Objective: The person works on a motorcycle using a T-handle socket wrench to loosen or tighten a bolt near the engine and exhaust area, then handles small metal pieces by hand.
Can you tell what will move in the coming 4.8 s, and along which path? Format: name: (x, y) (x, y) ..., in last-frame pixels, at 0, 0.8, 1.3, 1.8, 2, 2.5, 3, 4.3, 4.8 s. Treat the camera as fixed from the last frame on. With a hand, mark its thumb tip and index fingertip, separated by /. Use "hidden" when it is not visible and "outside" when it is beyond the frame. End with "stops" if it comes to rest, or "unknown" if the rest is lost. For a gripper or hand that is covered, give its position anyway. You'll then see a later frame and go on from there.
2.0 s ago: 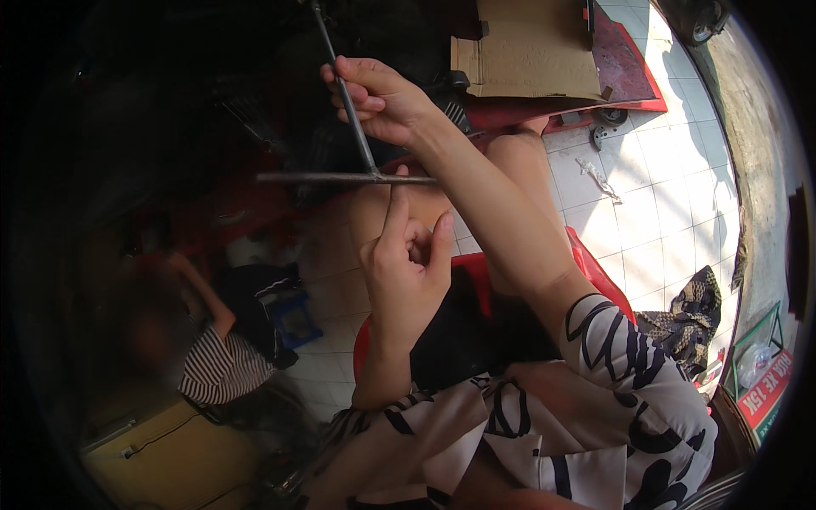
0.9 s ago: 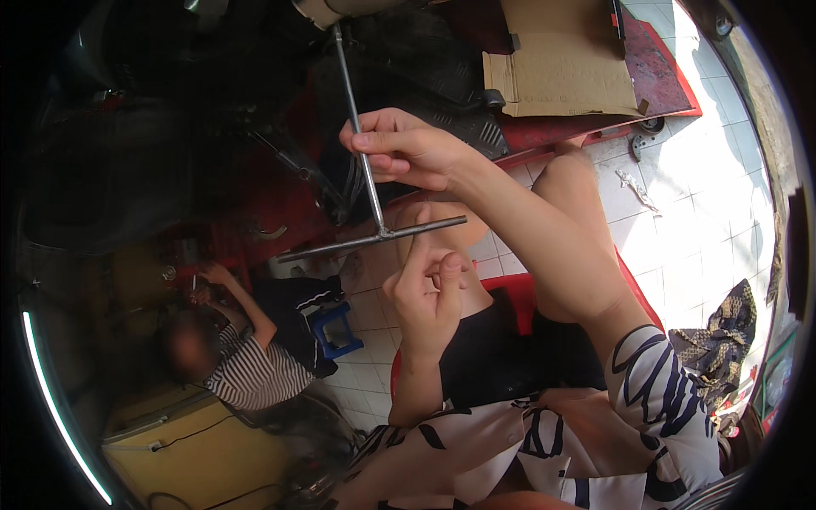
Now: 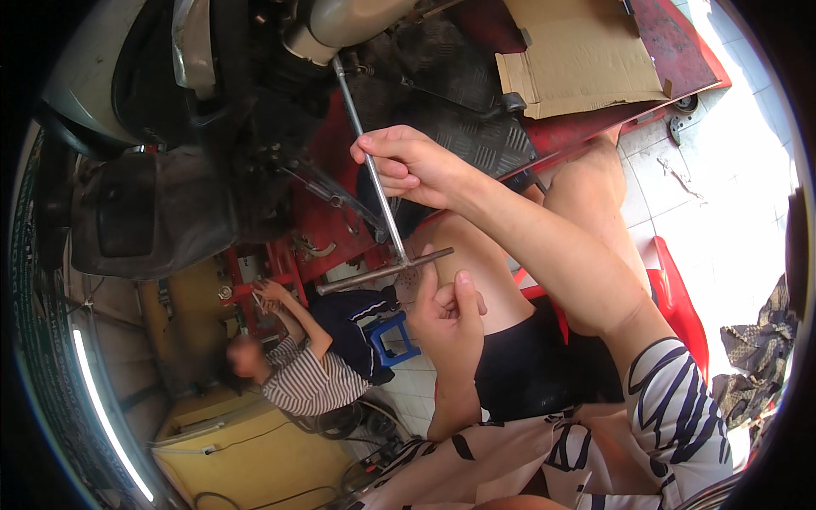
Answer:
T-handle socket wrench: (375, 176) (481, 143) (497, 127) (542, 86) (540, 109) (494, 113) (484, 113) (470, 100) (461, 98)
small metal bolt: hidden hidden hidden (488, 78) (497, 75) (519, 68) (540, 63) stops
left hand: (462, 277)/(420, 247) (354, 111)/(371, 94) (329, 69)/(332, 56) (486, 82)/(485, 77) (518, 99)/(522, 91) (543, 193)/(545, 191) (547, 201)/(532, 198) (434, 212)/(363, 197) (526, 178)/(495, 179)
right hand: (359, 137)/(359, 163) (448, 111)/(468, 138) (471, 100)/(492, 127) (527, 37)/(536, 64) (514, 61)/(528, 87) (463, 73)/(485, 108) (455, 71)/(475, 105) (438, 68)/(456, 100) (438, 66)/(459, 97)

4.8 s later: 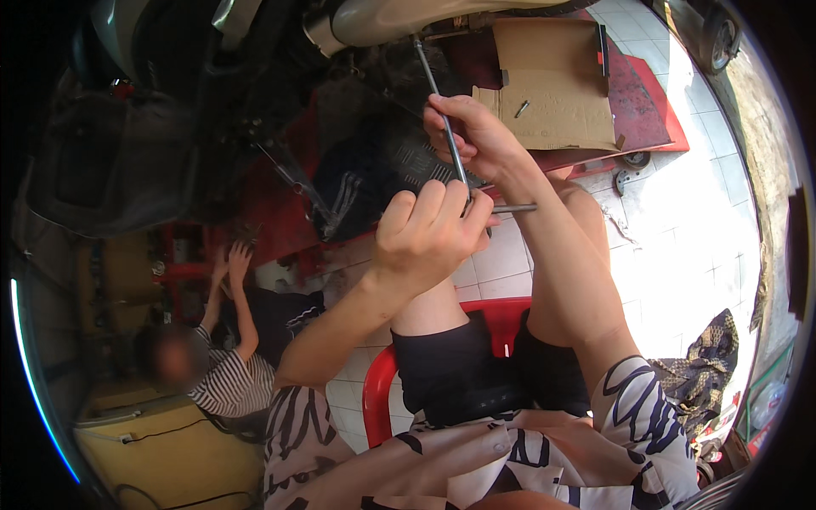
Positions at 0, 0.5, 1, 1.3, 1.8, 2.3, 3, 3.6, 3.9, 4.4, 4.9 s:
T-handle socket wrench: (447, 130) (460, 123) (465, 122) (480, 121) (468, 116) (476, 110) (479, 122) (475, 125) (468, 128) (438, 114) (428, 119)
left hand: (490, 212)/(463, 208) (513, 200)/(486, 202) (521, 195)/(506, 188) (534, 202)/(519, 193) (533, 209)/(526, 204) (544, 205)/(536, 200) (544, 200)/(546, 194) (546, 214)/(541, 222) (532, 219)/(524, 232) (459, 202)/(476, 226) (415, 199)/(369, 171)
right hand: (432, 95)/(443, 128) (456, 92)/(466, 122) (463, 88)/(475, 118) (469, 87)/(482, 116) (457, 89)/(477, 119) (468, 81)/(489, 112) (471, 76)/(482, 109) (458, 86)/(478, 117) (455, 86)/(471, 117) (460, 87)/(468, 116) (465, 94)/(477, 124)

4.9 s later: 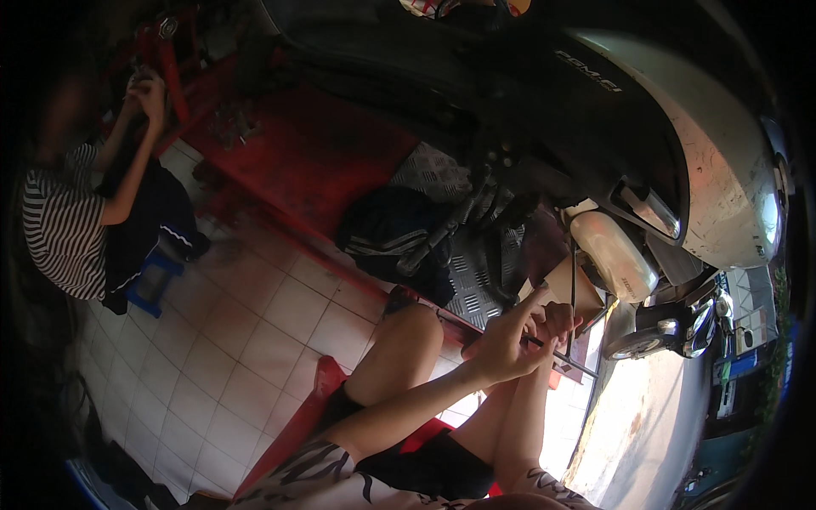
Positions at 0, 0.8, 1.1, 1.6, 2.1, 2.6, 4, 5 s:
left hand: (554, 336)/(551, 301) (551, 360)/(542, 346) (553, 351)/(577, 340) (547, 355)/(549, 344) (554, 388)/(567, 367) (547, 395)/(552, 352) (545, 363)/(542, 358) (543, 349)/(539, 344)
right hand: (572, 301)/(560, 316) (580, 308)/(567, 320) (577, 311)/(564, 322) (590, 312)/(575, 321) (583, 309)/(568, 318) (582, 312)/(569, 320) (567, 314)/(551, 322) (560, 322)/(548, 327)

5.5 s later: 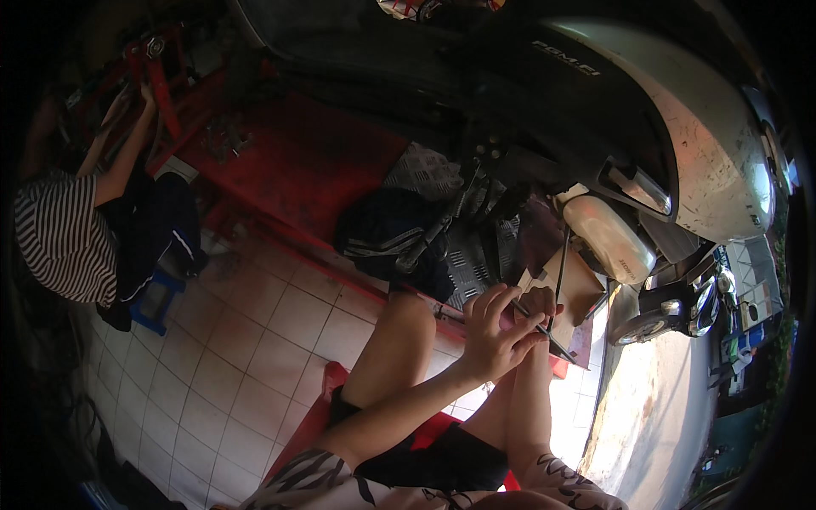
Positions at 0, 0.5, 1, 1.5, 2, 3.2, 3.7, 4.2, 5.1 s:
left hand: (543, 335)/(544, 313) (547, 341)/(541, 336) (550, 344)/(545, 323) (548, 346)/(560, 309) (545, 347)/(539, 329) (548, 348)/(536, 342) (548, 353)/(557, 335) (530, 374)/(524, 339) (549, 372)/(564, 329)

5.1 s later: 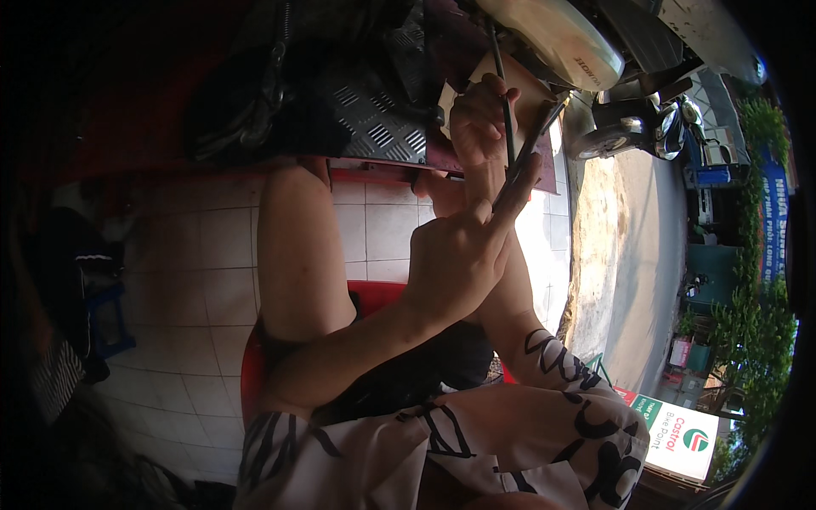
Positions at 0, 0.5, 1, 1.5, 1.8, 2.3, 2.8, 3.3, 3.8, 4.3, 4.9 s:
T-handle socket wrench: (505, 105) (502, 106) (502, 106) (504, 104) (499, 99) (498, 104) (486, 106) (494, 106) (485, 106) (487, 105) (505, 108)
left hand: (509, 224)/(518, 157) (515, 236)/(532, 169) (509, 242)/(525, 188) (502, 245)/(508, 192) (486, 204)/(491, 140) (476, 188)/(453, 185) (516, 234)/(514, 187) (487, 206)/(443, 137) (505, 220)/(502, 148) (511, 240)/(532, 187) (502, 247)/(511, 205)

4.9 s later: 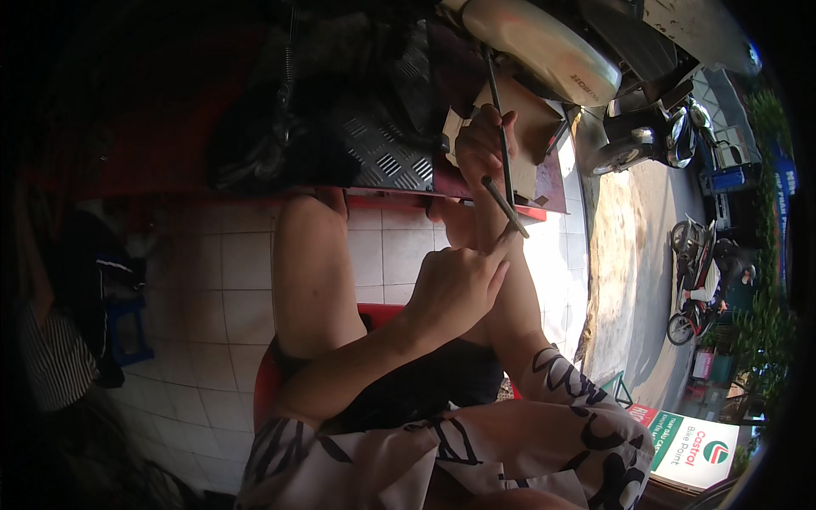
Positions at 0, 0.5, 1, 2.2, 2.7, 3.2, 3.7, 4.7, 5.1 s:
T-handle socket wrench: (501, 131) (505, 139) (468, 139) (421, 148) (405, 155) (404, 166) (404, 168) (356, 167) (356, 142)
small metal bolt: hidden hidden hidden hidden (488, 163) (470, 159) stops
left hand: (503, 266)/(510, 225) (481, 232)/(466, 188) (478, 227)/(470, 190) (422, 156)/(430, 175) (408, 148)/(417, 165) (407, 149)/(419, 165) (404, 150)/(412, 169) (358, 146)/(369, 158) (364, 139)/(370, 155)
right hand: (513, 112)/(496, 119) (515, 106)/(502, 117) (477, 106)/(463, 124) (503, 54)/(503, 47) (487, 149)/(489, 148) (454, 207)/(465, 215) (422, 235)/(427, 241) (409, 226)/(396, 230) (404, 262)/(408, 276)

